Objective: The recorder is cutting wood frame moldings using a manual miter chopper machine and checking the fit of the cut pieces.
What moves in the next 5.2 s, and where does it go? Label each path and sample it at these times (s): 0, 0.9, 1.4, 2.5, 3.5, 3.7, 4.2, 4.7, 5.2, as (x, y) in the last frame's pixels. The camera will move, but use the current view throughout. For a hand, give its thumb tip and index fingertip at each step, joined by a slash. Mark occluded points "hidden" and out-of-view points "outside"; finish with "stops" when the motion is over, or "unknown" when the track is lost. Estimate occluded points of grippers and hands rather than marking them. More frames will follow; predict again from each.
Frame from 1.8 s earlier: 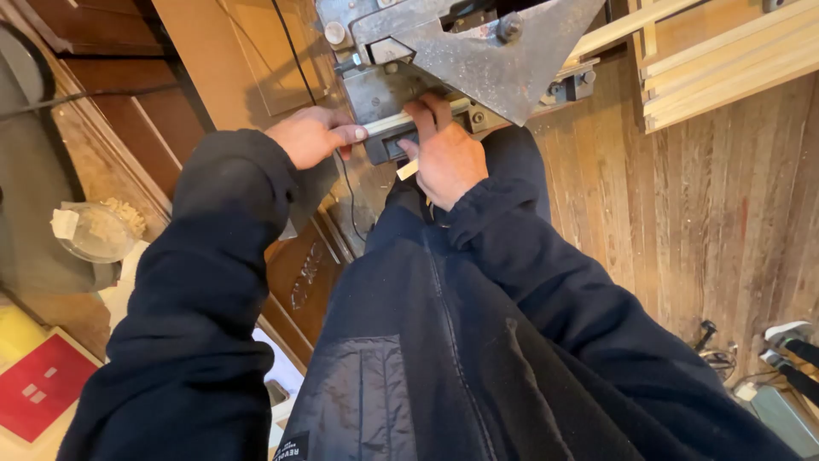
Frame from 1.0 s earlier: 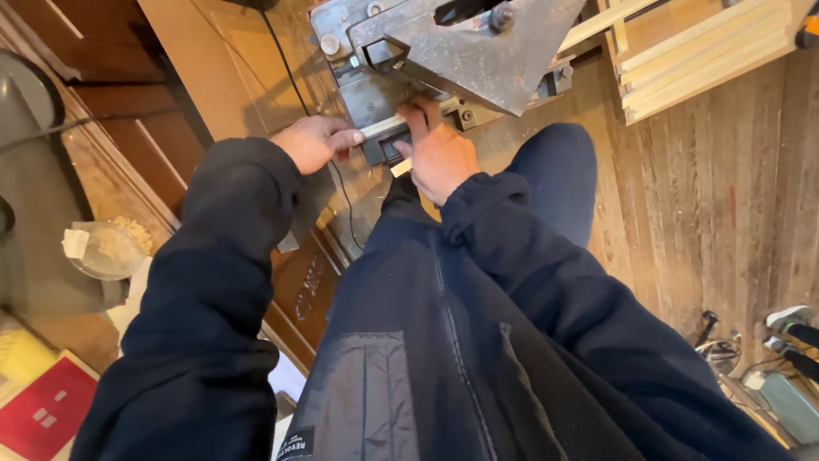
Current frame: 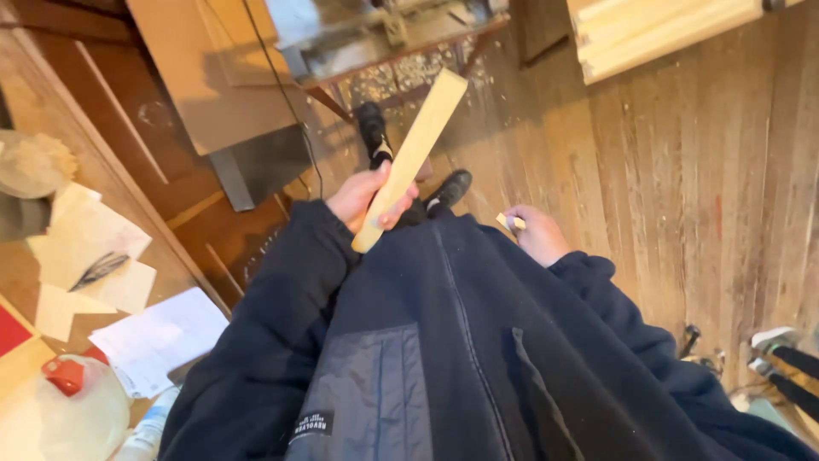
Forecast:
mitered wood molding piece: (412, 156) (548, 199) (487, 135) (594, 134) (560, 162) (562, 162) (594, 155) (595, 129) (626, 86)
short pale wood stick: (511, 223) (568, 219) (620, 127) (718, 11) (716, 44) (716, 51) (691, 58) (666, 65) (656, 92)
left hand: (384, 161)/(411, 193) (521, 201)/(502, 221) (457, 167)/(457, 160) (582, 163)/(572, 150) (538, 166)/(543, 151) (540, 166)/(544, 151) (571, 161)/(578, 148) (566, 140)/(575, 114) (599, 92)/(605, 76)
right hand: (510, 220)/(507, 217) (548, 207)/(527, 196) (644, 113)/(626, 132) outside outside (711, 17)/outside (584, 157)/(573, 136) (639, 43)/(639, 34) (613, 76)/(614, 68)

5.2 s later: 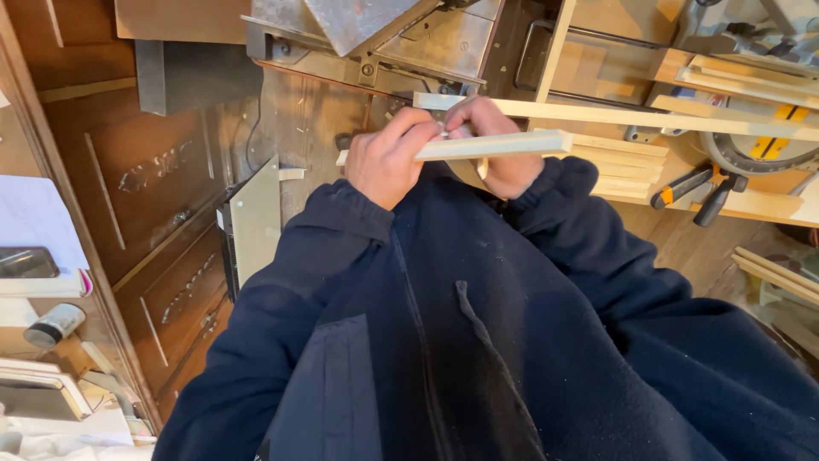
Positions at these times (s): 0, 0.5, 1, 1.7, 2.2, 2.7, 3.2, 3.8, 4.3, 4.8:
mitered wood molding piece: (454, 149) (464, 132) (465, 140) (486, 166) (485, 158) (498, 120) (495, 105) (486, 97) (491, 88) (490, 82)
long wood molding strip: (640, 118) (649, 131) (668, 132) (629, 130) (621, 125) (649, 127) (698, 117) (695, 118) (735, 116) (746, 98)
short pale wood stick: (482, 168) (536, 145) (526, 158) (510, 181) (512, 177) (541, 141) (542, 109) hidden hidden hidden
left hand: (431, 142)/(438, 128) (425, 123)/(445, 107) (444, 141)/(457, 118) (458, 149)/(469, 126) (455, 145)/(463, 123) (466, 113)/(476, 81) (462, 104)/(476, 71) (465, 85)/(459, 57) (470, 76)/(462, 52) (469, 83)/(465, 65)
right hand: (453, 133)/(457, 126) (542, 126)/(529, 111) (532, 125)/(531, 123) (488, 138)/(484, 115) (489, 134)/(491, 113) (527, 110)/(519, 91) (520, 91)/(525, 90) (525, 104)/(518, 98) (532, 96)/(514, 96) (545, 88)/(533, 94)

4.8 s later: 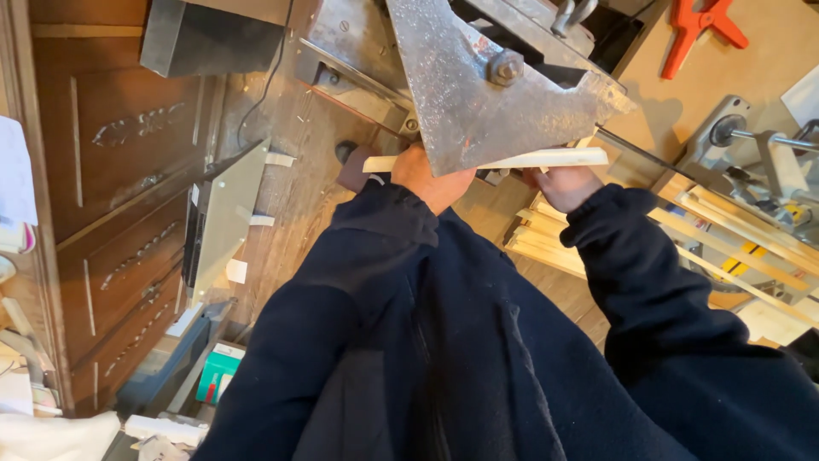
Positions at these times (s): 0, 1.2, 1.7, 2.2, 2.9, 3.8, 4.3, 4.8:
left hand: (473, 155)/(474, 136) (458, 158)/(471, 123) (454, 146)/(461, 131) (454, 145)/(464, 128) (458, 147)/(465, 138) (463, 147)/(463, 145) (459, 148)/(464, 141) (455, 145)/(465, 128)
right hand: (537, 173)/(525, 175) (525, 174)/(515, 162) (531, 173)/(517, 169) (528, 171)/(521, 173) (522, 166)/(512, 160) (514, 166)/(507, 154) (512, 166)/(506, 153) (518, 167)/(512, 151)

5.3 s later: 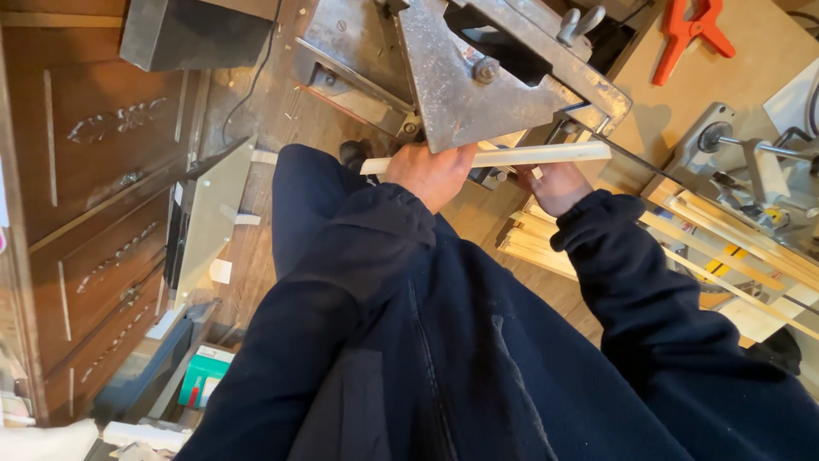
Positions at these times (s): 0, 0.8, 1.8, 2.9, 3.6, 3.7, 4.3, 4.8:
mitered wood molding piece: (486, 158) (481, 155) (342, 218) (140, 119) (183, 141) (180, 141) (172, 163) (195, 157)
long wood molding strip: (694, 266) (694, 283) (581, 299) (413, 309) (340, 261) (340, 261) (319, 266) (324, 265)
short pale wood stick: (537, 172) (528, 170) (486, 283) (377, 315) (356, 307) (356, 306) (356, 305) (359, 300)
small wood offcut: hidden hidden (298, 185) (183, 212) (203, 226) (203, 225) (196, 226) (194, 211)
left hand: (456, 155)/(465, 138) (450, 154)/(459, 134) (321, 197)/(313, 186) (219, 250)/(235, 197) (239, 256)/(243, 226) (240, 254)/(242, 222) (243, 241)/(223, 222) (238, 220)/(219, 204)
right hand: (522, 176)/(518, 169) (515, 163)/(508, 160) (481, 249)/(490, 241) (361, 278)/(379, 258) (337, 276)/(347, 257) (336, 275)/(346, 257) (338, 273)/(349, 258) (342, 268)/(352, 258)

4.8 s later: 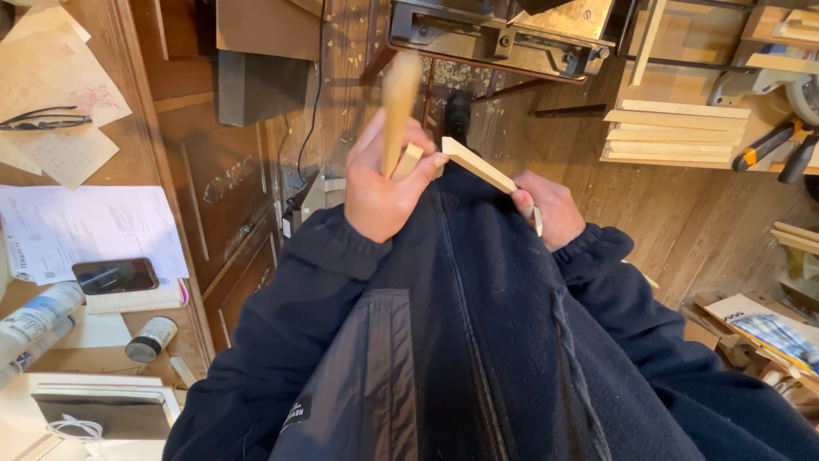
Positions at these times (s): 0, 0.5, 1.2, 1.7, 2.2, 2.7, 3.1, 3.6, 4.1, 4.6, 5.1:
mitered wood molding piece: (398, 113) (464, 185) outside outside outside outside outside outside outside stops
long wood molding strip: (509, 187) (643, 259) (665, 95) (646, 24) (621, 5) outside stops
short pale wood stick: (537, 222) (519, 212) (606, 129) (558, 62) (526, 56) (515, 65) (520, 29) (528, 60) (543, 31) (543, 28) (541, 37)
small wood offcut: (407, 161) hidden hidden hidden hidden outside outside stops
left hand: (441, 158)/(428, 145) (441, 169)/(447, 161) outside outside outside outside stops
right hand: (516, 193)/(510, 192) (508, 196)/(502, 194) (597, 93)/(602, 80) (562, 40)/(563, 29) (515, 32)/(522, 32) (505, 18)/(502, 2) (479, 1)/outside (496, 35)/(490, 5) outside/(520, 15) outside (506, 7)/(496, 0)

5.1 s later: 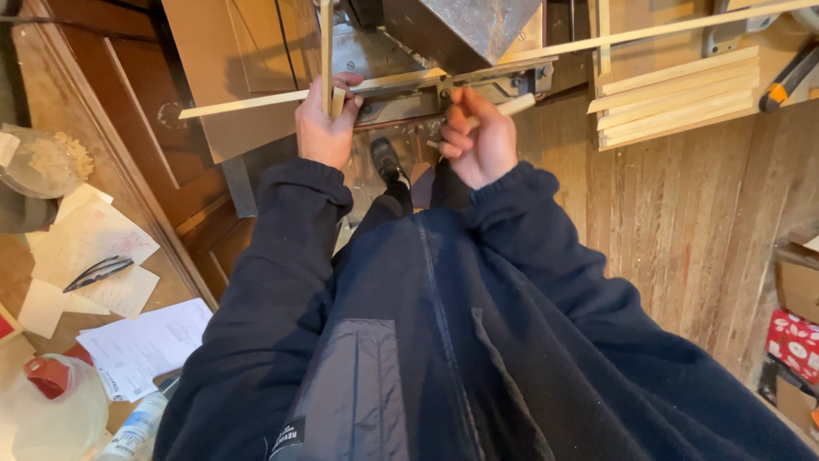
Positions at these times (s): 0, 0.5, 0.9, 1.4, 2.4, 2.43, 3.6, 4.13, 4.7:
mitered wood molding piece: (326, 58) (332, 67) (298, 160) (333, 163) (305, 91) (308, 91) (259, 114) (266, 124) (265, 124)
long wood molding strip: (566, 49) (557, 57) (551, 62) (552, 61) (555, 60) (556, 59) hidden (450, 109) (440, 117)
short pale wood stick: (509, 108) (477, 120) (475, 120) (477, 113) (473, 111) (473, 110) (348, 143) (346, 150) (334, 153)
small wood offcut: (338, 101) (335, 110) (338, 186) (368, 204) (288, 72) (292, 70) (169, 167) (236, 149) (243, 144)
left hand: (354, 101)/(346, 96) (354, 108)/(341, 103) (322, 166)/(343, 148) (354, 196)/(377, 176) (292, 95)/(302, 79) (293, 93)/(304, 78) (184, 159)/(139, 129) (214, 145)/(201, 128) (224, 136)/(216, 126)
right hand: (470, 91)/(459, 93) (468, 98)/(464, 71) (467, 96)/(463, 72) (469, 95)/(461, 72) (475, 101)/(458, 69) (476, 102)/(458, 69) (340, 116)/(325, 100) (337, 132)/(323, 113) (325, 135)/(310, 113)

